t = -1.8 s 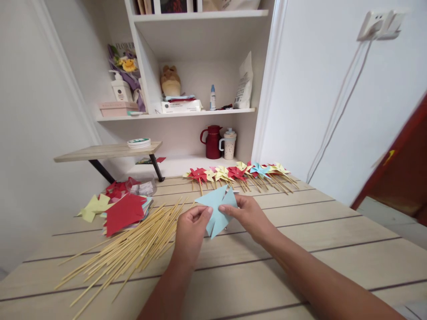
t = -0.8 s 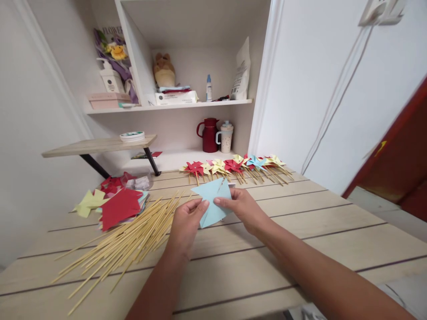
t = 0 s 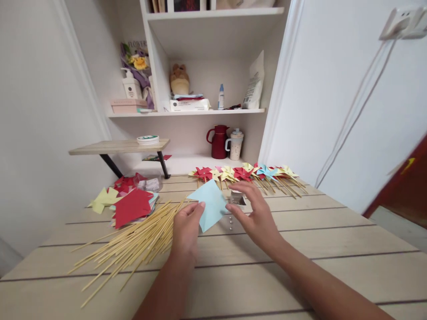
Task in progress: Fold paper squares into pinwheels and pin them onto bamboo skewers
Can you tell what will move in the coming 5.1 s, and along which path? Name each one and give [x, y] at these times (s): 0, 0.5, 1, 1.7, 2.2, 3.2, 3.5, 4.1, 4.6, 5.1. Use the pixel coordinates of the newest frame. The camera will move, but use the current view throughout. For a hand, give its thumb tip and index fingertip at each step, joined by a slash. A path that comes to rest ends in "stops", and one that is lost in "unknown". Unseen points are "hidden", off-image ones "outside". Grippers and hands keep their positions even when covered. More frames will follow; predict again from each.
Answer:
light blue paper pinwheel: [209, 204] [207, 201] [209, 199] [212, 198] [214, 198] [214, 199] [214, 204] [228, 204] [231, 201] [225, 207]
left hand: [208, 202]/[206, 204] [204, 200]/[203, 202] [209, 202]/[208, 203] [213, 202]/[210, 203] [215, 203]/[208, 202] [216, 205]/[211, 203] [211, 206]/[211, 205] [220, 211]/[225, 205] [231, 208]/[225, 202] [226, 208]/[223, 206]
right hand: [230, 204]/[229, 190] [218, 219]/[214, 216] [220, 213]/[218, 214] [220, 209]/[224, 213] [220, 210]/[225, 214] [220, 210]/[224, 211] [228, 204]/[234, 182] [228, 207]/[227, 210] [229, 205]/[229, 204] [226, 210]/[225, 208]

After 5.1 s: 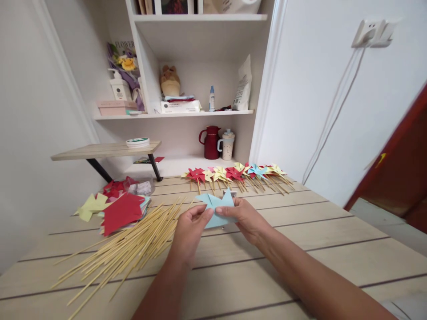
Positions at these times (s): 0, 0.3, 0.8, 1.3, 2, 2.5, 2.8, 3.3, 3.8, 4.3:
light blue paper pinwheel: [216, 209] [215, 212] [212, 214] [198, 205] [201, 203] [205, 204] [206, 205] [207, 205] [206, 203] [215, 213]
left hand: [216, 210]/[214, 208] [215, 211]/[213, 212] [213, 211]/[210, 214] [194, 203]/[193, 203] [201, 205]/[200, 205] [207, 208]/[203, 210] [208, 209]/[205, 211] [210, 210]/[208, 211] [209, 209]/[208, 210] [213, 214]/[216, 216]
right hand: [217, 212]/[217, 210] [215, 213]/[216, 212] [213, 211]/[215, 212] [214, 216]/[209, 205] [210, 215]/[209, 219] [210, 213]/[215, 218] [211, 212]/[216, 217] [211, 212]/[216, 217] [211, 211]/[216, 213] [216, 212]/[215, 206]

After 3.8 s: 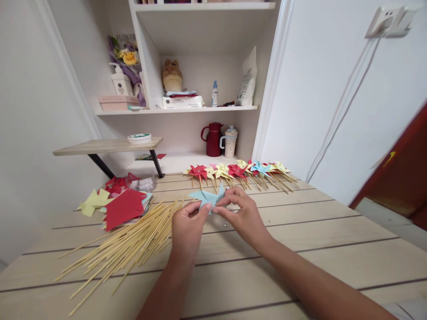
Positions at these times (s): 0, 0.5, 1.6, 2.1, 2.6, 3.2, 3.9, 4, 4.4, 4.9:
light blue paper pinwheel: [209, 199] [217, 209] [220, 201] [217, 204] [216, 208] [202, 205] [201, 203] [203, 202] [206, 200] [207, 201]
left hand: [211, 205]/[210, 206] [215, 210]/[218, 212] [209, 197]/[211, 199] [215, 205]/[214, 208] [218, 206]/[215, 211] [202, 200]/[201, 205] [201, 199]/[201, 203] [203, 200]/[202, 204] [208, 201]/[206, 204] [210, 202]/[208, 205]
right hand: [214, 207]/[219, 209] [219, 208]/[218, 202] [221, 200]/[225, 203] [218, 204]/[219, 207] [216, 208]/[217, 209] [220, 199]/[218, 193] [212, 217]/[206, 217] [212, 215]/[207, 218] [213, 207]/[215, 212] [215, 206]/[218, 213]

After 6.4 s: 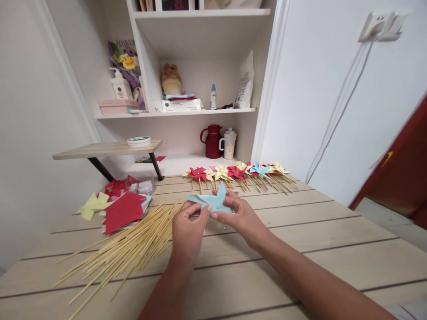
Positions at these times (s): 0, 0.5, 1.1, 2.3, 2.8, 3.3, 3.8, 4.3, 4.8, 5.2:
light blue paper pinwheel: [211, 203] [211, 202] [219, 206] [216, 214] [201, 204] [210, 204] [208, 206] [197, 203] stops
left hand: [211, 206]/[212, 207] [213, 207]/[212, 209] [209, 211]/[207, 195] [212, 212]/[216, 215] [200, 206]/[200, 208] [210, 210]/[209, 214] [208, 209]/[205, 211] [199, 205]/[194, 207] stops
right hand: [211, 213]/[210, 207] [215, 208]/[223, 215] [223, 205]/[223, 207] [217, 211]/[217, 212] [228, 192]/[228, 183] [216, 209]/[219, 206] [223, 198]/[222, 193] [230, 210]/[228, 211] [233, 221]/[228, 220] [228, 228]/[224, 226]

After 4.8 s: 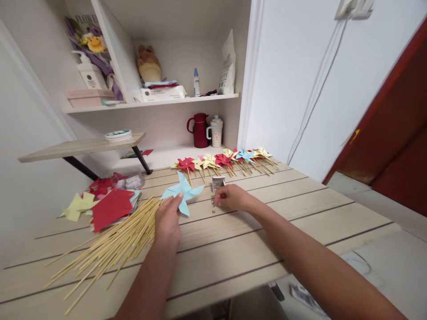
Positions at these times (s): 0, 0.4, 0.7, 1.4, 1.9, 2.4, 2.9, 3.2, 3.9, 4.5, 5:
right hand: [220, 205]/[216, 206] [216, 212]/[212, 211] [216, 212]/[214, 215] [215, 213]/[215, 214] [212, 207]/[215, 209] [214, 212]/[214, 212] [217, 214]/[217, 215] [214, 218]/[217, 213] [208, 216]/[215, 209] [207, 207]/[216, 209] [211, 211]/[212, 210]

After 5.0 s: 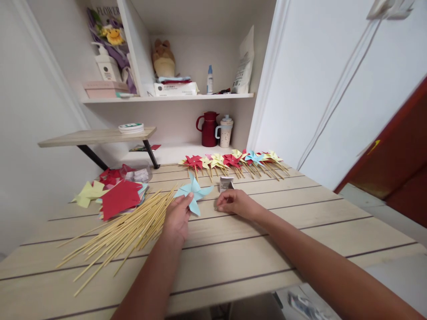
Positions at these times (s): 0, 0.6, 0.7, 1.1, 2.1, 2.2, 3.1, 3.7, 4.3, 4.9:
small metal thumbtack: [216, 208] [215, 207] [214, 207] [220, 215] [217, 214] [216, 214] [217, 204] [216, 216] [214, 216] [212, 216]
right hand: [218, 210]/[218, 209] [216, 206]/[217, 206] [215, 208]/[215, 206] [221, 215]/[221, 217] [218, 217]/[222, 216] [218, 216]/[222, 216] [218, 210]/[220, 215] [219, 219]/[217, 217] [217, 220]/[214, 218] [215, 217]/[213, 218]

